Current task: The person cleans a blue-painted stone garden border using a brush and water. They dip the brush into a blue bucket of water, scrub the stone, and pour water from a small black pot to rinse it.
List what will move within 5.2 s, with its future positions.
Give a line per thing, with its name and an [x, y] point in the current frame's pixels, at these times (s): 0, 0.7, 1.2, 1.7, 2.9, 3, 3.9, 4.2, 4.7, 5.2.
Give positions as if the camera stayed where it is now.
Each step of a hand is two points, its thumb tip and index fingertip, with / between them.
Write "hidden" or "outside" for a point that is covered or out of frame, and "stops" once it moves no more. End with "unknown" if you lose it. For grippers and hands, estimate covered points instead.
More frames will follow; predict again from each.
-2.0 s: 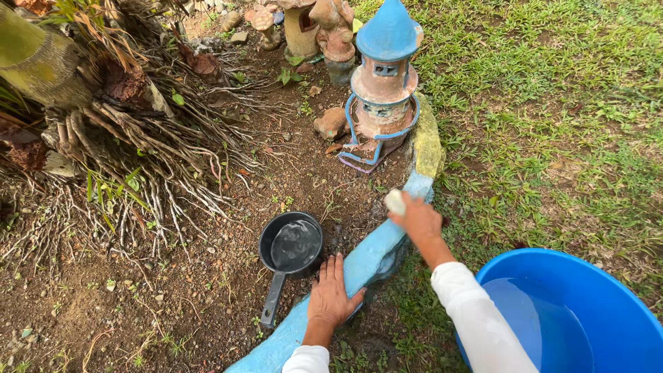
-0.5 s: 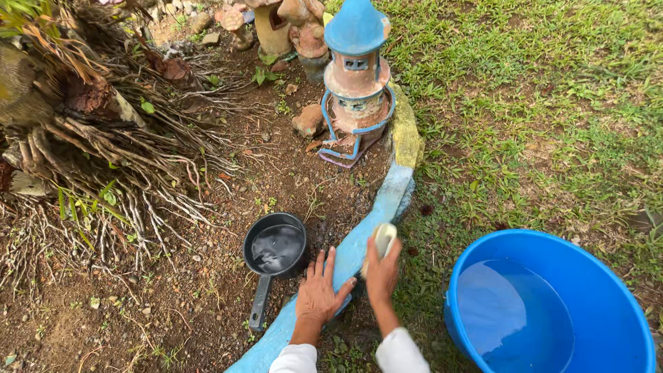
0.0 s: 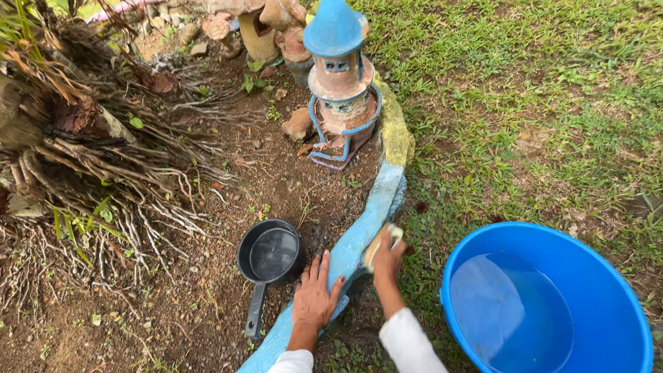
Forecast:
cream scrub brush: [382, 243] [363, 270] [369, 267] [386, 251] [382, 262] [372, 283] [394, 239] [362, 284] [369, 278] [369, 272]
right hand: [386, 233]/[396, 239] [361, 264]/[377, 263] [368, 259]/[384, 258] [389, 240]/[396, 243] [381, 254]/[394, 255] [373, 276]/[387, 274] [396, 232]/[406, 236] [365, 275]/[381, 271] [368, 263]/[381, 268] [366, 258]/[378, 262]

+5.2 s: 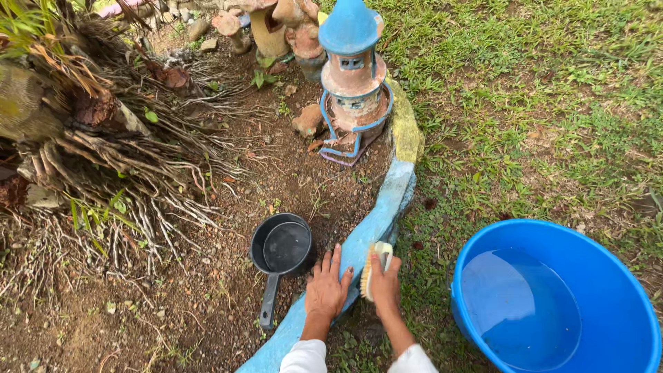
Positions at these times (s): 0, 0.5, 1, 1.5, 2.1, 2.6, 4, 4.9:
cream scrub brush: [376, 266] [379, 265] [385, 270] [388, 271] [396, 255] [400, 248] [384, 284] [404, 238]
right hand: [374, 252]/[385, 256] [378, 253]/[388, 255] [388, 261]/[393, 262] [387, 260]/[399, 260] [394, 251]/[408, 250] [400, 242]/[412, 241] [394, 270]/[388, 272] [408, 230]/[417, 230]

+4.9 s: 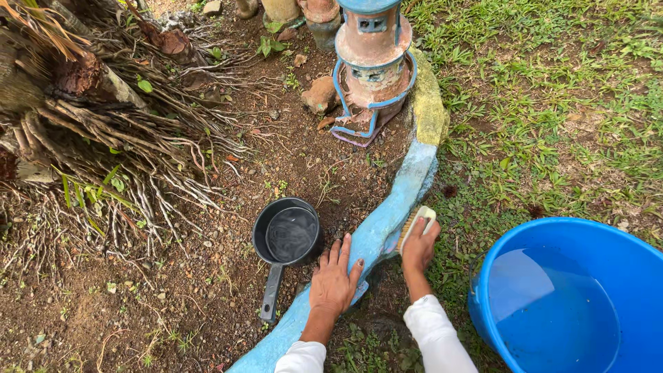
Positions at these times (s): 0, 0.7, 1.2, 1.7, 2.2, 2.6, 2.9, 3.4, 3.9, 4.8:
cream scrub brush: [416, 227] [388, 267] [368, 255] [351, 264] [354, 254] [388, 229] [346, 287] [380, 270] [400, 236] [410, 221]
small black pot with handle: [287, 232] [287, 232] [287, 232] [296, 242] [320, 232] [321, 204] [320, 211] stops
left hand: [361, 263]/[345, 234] [362, 262]/[348, 233] [302, 256]/[279, 256] [288, 283]/[287, 283] [295, 279]/[291, 268] [322, 254]/[324, 262] [312, 248]/[313, 256] [366, 257]/[363, 233] [369, 259]/[365, 233] [361, 258]/[367, 234]
right hand: [421, 219]/[431, 219] [394, 259]/[403, 259] [354, 265]/[380, 241] [340, 277]/[360, 248] [341, 268]/[360, 240] [371, 239]/[396, 219] [337, 303]/[352, 267] [371, 265]/[394, 253] [403, 227]/[412, 229] [410, 211]/[422, 218]

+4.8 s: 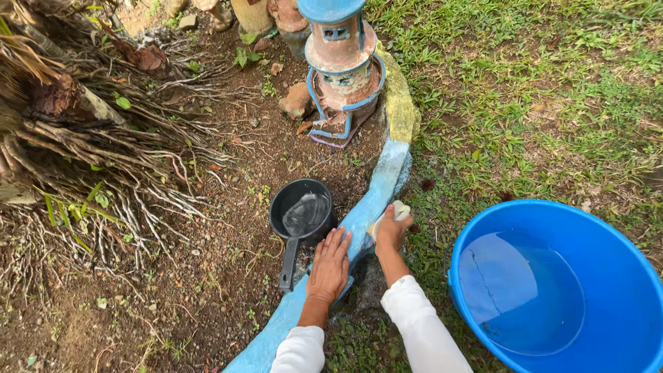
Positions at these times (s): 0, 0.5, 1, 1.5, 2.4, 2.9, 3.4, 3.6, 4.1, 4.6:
cream scrub brush: [391, 218] [391, 220] [393, 218] [397, 217] [386, 243] [382, 255] [389, 235] [380, 257] [384, 252] [398, 233]
right hand: [390, 208]/[403, 214] [391, 211]/[402, 219] [393, 207]/[403, 215] [396, 206]/[407, 214] [384, 233]/[396, 231] [384, 241]/[395, 238] [388, 226]/[401, 226] [378, 249]/[392, 247] [384, 244]/[397, 242] [405, 219]/[401, 226]

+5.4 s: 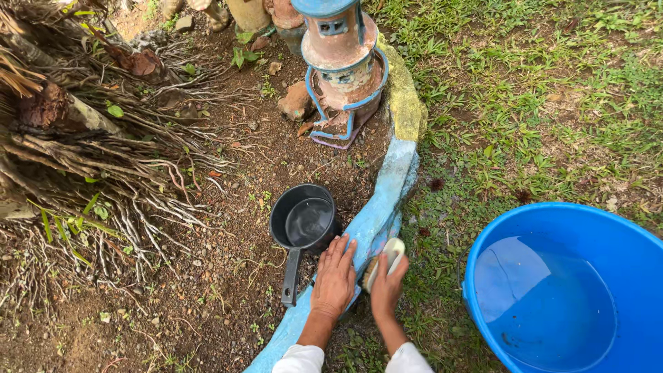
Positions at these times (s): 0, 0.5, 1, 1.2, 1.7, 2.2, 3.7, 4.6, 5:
cream scrub brush: [384, 262] [391, 255] [396, 240] [375, 266] [370, 238] [371, 211] [392, 185] [364, 235] [334, 283]
left hand: [349, 265]/[352, 241] [350, 266]/[353, 242] [350, 264]/[350, 239] [351, 265]/[349, 239] [353, 264]/[351, 239] [353, 264]/[348, 237] [349, 270]/[345, 235] [349, 266]/[348, 238] [307, 244]/[296, 247]
right hand: [384, 257]/[398, 252] [391, 249]/[404, 246] [394, 230]/[408, 230] [366, 266]/[387, 250] [363, 245]/[380, 223] [364, 223]/[376, 199] [387, 198]/[401, 175] [361, 251]/[373, 226] [334, 300]/[335, 270]

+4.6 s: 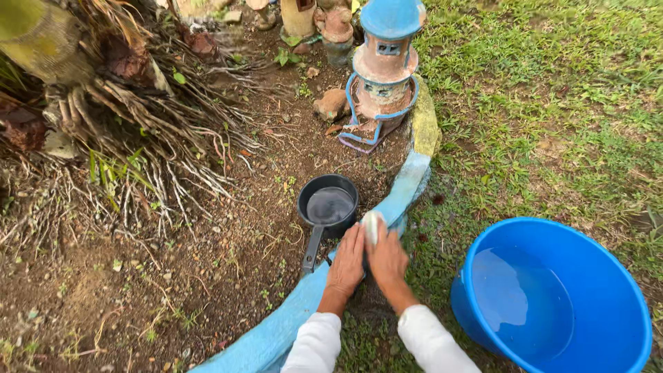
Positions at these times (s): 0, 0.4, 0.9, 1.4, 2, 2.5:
cream scrub brush: [372, 228] [342, 265] [355, 256] [370, 216] [338, 264] [293, 310]
small black pot with handle: [328, 204] [325, 205] [307, 231] [329, 212] [278, 243] [218, 306]
left hand: [358, 252]/[362, 226] [323, 227]/[311, 229] [307, 273]/[296, 266] [332, 249]/[320, 248] [280, 285]/[286, 293] [234, 335]/[238, 349]
right hand: [367, 241]/[381, 221] [339, 281]/[344, 254] [345, 254]/[362, 239] [365, 225]/[375, 205] [331, 276]/[345, 252] [286, 327]/[298, 295]

